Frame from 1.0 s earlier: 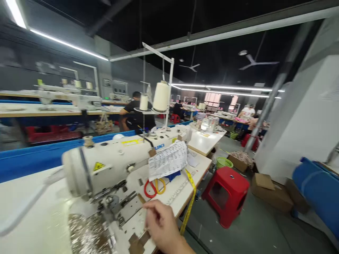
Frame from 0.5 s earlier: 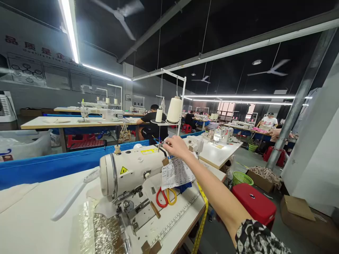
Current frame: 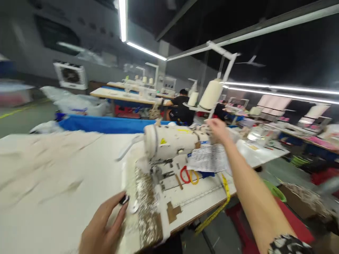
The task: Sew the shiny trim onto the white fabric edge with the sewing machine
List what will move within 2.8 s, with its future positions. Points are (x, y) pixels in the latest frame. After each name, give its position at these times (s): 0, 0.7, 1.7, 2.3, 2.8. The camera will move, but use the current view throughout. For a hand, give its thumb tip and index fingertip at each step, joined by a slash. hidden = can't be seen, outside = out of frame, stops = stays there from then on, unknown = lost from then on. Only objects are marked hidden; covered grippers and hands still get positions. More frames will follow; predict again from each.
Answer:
small metal bobbin: (176, 151) (130, 214) (146, 219) (133, 216) (122, 224)
dark metal bobbin case: hidden (129, 217) (145, 221) (133, 218) (122, 226)
right hand: (200, 120)/(201, 123) (134, 218)/(130, 209) (161, 182)/(158, 190) (148, 211)/(142, 214) (152, 209)/(149, 217)

